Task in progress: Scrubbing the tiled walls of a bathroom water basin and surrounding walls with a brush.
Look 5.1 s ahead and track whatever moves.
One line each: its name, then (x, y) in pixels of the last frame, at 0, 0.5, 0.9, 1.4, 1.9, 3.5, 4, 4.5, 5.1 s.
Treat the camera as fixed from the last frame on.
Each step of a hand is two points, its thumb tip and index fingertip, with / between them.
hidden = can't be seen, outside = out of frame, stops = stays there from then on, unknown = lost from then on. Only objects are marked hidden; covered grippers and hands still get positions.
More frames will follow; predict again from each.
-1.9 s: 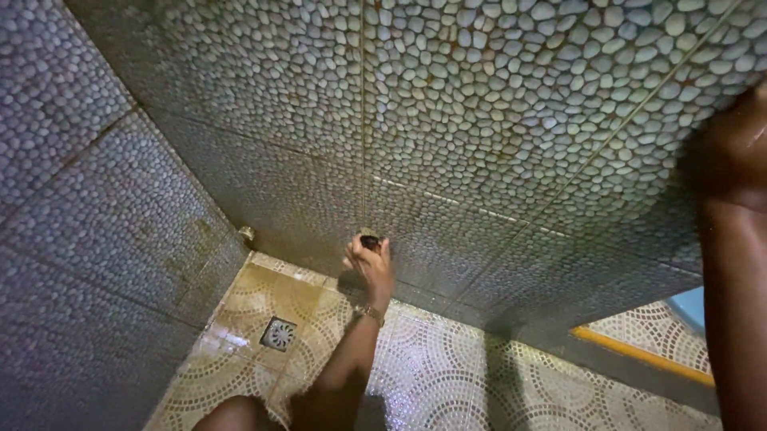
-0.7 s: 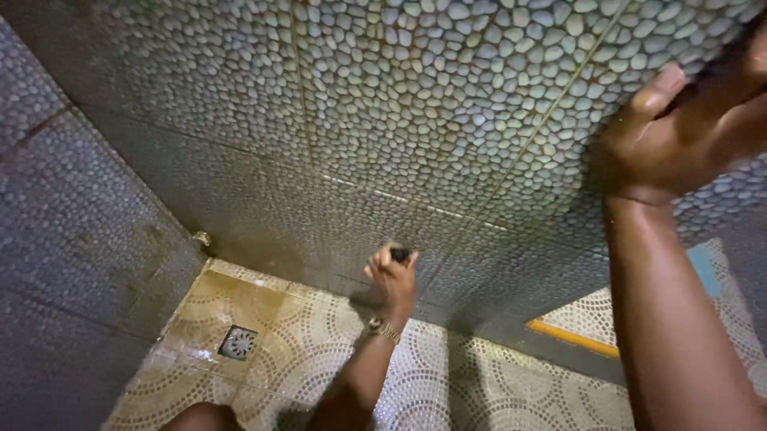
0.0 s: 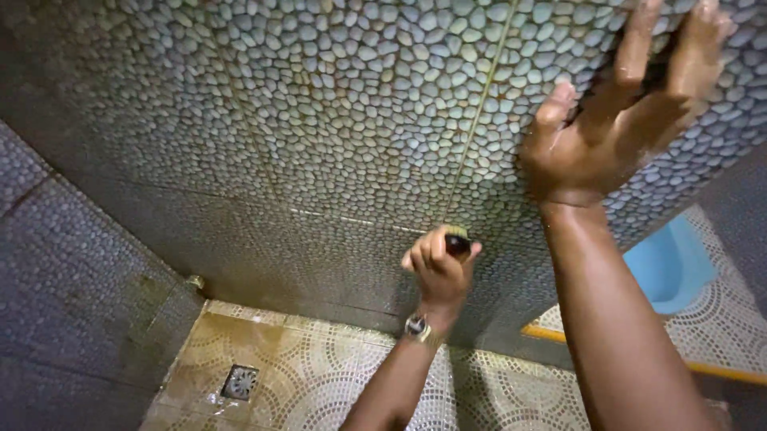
wooden scrub brush: (455, 244) (506, 244) (473, 291) (386, 39) (385, 61) outside outside (190, 213) (292, 253)
left hand: (475, 254)/(441, 239) (502, 247)/(485, 237) (463, 285)/(476, 276) (417, 57)/(369, 8) outside (245, 188)/(143, 156) (234, 219)/(188, 170) (247, 252)/(225, 231) (276, 286)/(277, 271)
right hand: (562, 84)/(643, 7) (566, 73)/outside (560, 63)/outside (553, 128)/(605, 63) (423, 55)/(374, 49) outside outside (207, 214)/(156, 201) (325, 275)/(311, 255)

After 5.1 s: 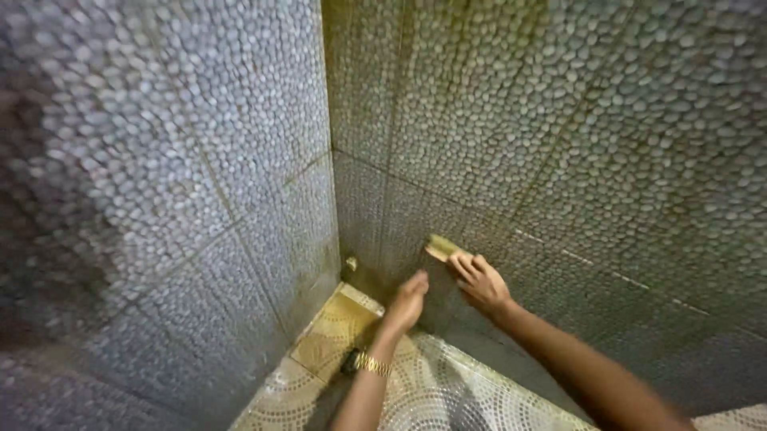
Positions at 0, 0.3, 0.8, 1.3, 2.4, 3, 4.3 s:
wooden scrub brush: (447, 251) (450, 245) (522, 120) (519, 227) (448, 231) (441, 220) (389, 174)
left hand: (424, 273)/(422, 262) (443, 262)/(454, 275) (543, 140)/(505, 126) (534, 230)/(502, 222) (463, 236)/(442, 236) (449, 220)/(433, 221) (385, 161)/(378, 176)
right hand: (469, 281)/(462, 260) (457, 277)/(450, 256) (607, 169)/(627, 129) (624, 180)/(649, 131) (660, 187)/(695, 138) (659, 197)/(688, 150) (648, 208)/(696, 176)

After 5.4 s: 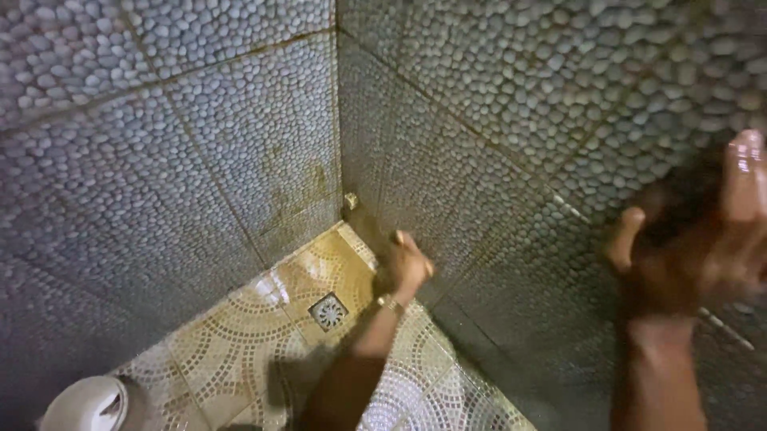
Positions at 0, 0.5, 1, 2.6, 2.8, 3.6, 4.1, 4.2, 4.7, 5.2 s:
wooden scrub brush: (413, 254) (429, 295) (454, 204) (398, 264) (381, 237) (378, 218) (383, 196) (368, 198) (389, 253) (370, 238)
left hand: (410, 233)/(405, 243) (420, 249)/(416, 257) (451, 198)/(442, 200) (392, 245)/(388, 250) (374, 215)/(383, 236) (369, 203)/(367, 215) (380, 181)/(368, 194) (367, 177)/(357, 191) (387, 229)/(407, 245) (332, 229)/(331, 240)
right hand: (646, 209)/(734, 155) (655, 205)/(703, 162) (645, 207)/(689, 161) unknown

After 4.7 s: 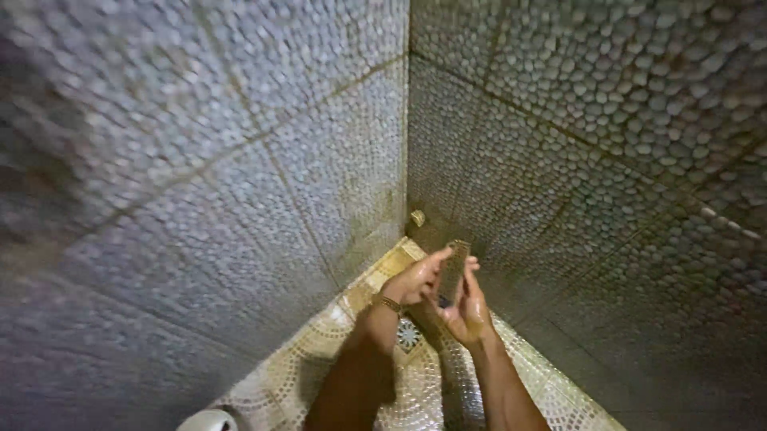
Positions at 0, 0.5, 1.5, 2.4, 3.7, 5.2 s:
wooden scrub brush: (452, 273) (428, 259) (432, 260) (421, 241) (379, 235) (371, 245)
left hand: (447, 248)/(468, 263) (389, 254)/(388, 264) (386, 281)/(391, 287) (389, 273)/(391, 283) (315, 303)/(322, 311) (284, 330)/(281, 342)
right hand: (467, 266)/(437, 266) (422, 279)/(432, 245) (433, 275)/(433, 243) (428, 260)/(412, 230) (366, 230)/(395, 220) (354, 242)/(381, 243)

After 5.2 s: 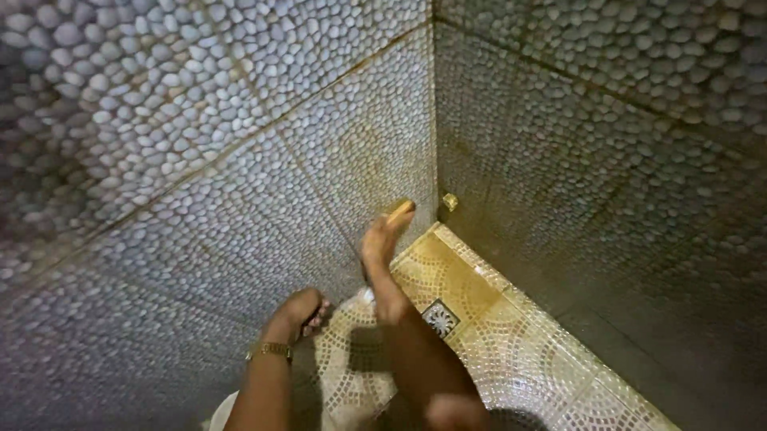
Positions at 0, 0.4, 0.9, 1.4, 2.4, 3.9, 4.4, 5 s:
wooden scrub brush: (398, 215) (397, 186) (369, 207) (364, 246) (410, 221) (367, 165) (322, 155) (348, 110)
left hand: (322, 298)/(320, 309) (326, 296)/(329, 307) (329, 275)/(337, 284) (337, 289)/(339, 298) (347, 292)/(358, 295) (360, 305)/(365, 311) (368, 306)/(358, 308) (370, 289)/(367, 296)
right hand: (382, 214)/(407, 213) (375, 200)/(388, 194) (354, 208)/(394, 196) (356, 244)/(383, 229) (397, 220)/(421, 215) (351, 181)/(382, 155) (324, 164)/(342, 130) (333, 125)/(361, 80)

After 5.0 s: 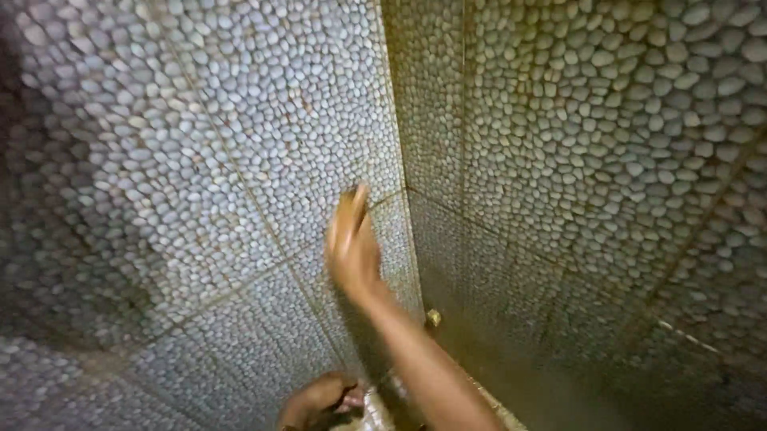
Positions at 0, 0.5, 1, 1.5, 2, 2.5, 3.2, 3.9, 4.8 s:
wooden scrub brush: (348, 213) (405, 219) outside outside outside hidden hidden hidden hidden
left hand: (360, 379)/(357, 387) (388, 243)/(400, 246) outside outside outside outside unknown
right hand: (334, 225)/(359, 191) (419, 201)/(433, 177) outside outside outside unknown

